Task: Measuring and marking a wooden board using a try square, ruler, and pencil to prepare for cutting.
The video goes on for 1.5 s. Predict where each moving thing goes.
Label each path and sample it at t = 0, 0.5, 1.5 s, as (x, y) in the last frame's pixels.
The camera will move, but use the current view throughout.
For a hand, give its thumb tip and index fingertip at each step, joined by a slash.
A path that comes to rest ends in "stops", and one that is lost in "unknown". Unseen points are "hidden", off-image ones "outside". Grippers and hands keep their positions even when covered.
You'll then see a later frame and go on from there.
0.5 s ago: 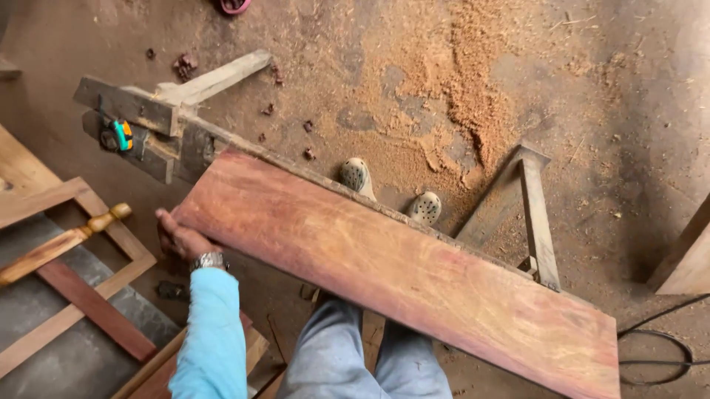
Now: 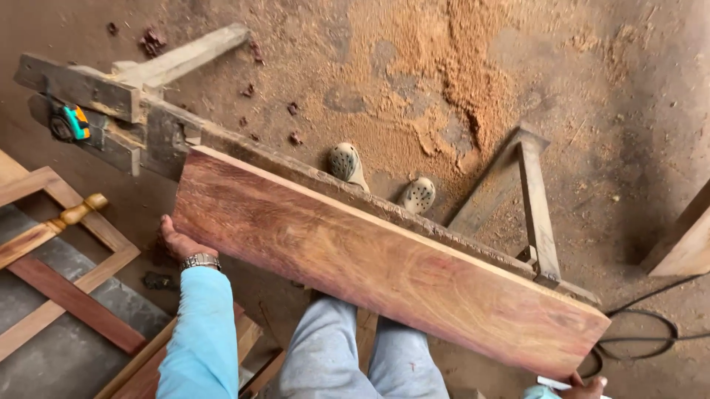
long reddish wooden board: (383, 264) (382, 251) (346, 233)
white pen: (568, 388) (584, 384) (546, 367)
left hand: (162, 215)/(176, 206) (172, 211)/(186, 195) (174, 183)/(192, 180)
right hand: (605, 379)/(572, 359) (612, 369)/(608, 380) (563, 346)/(564, 355)

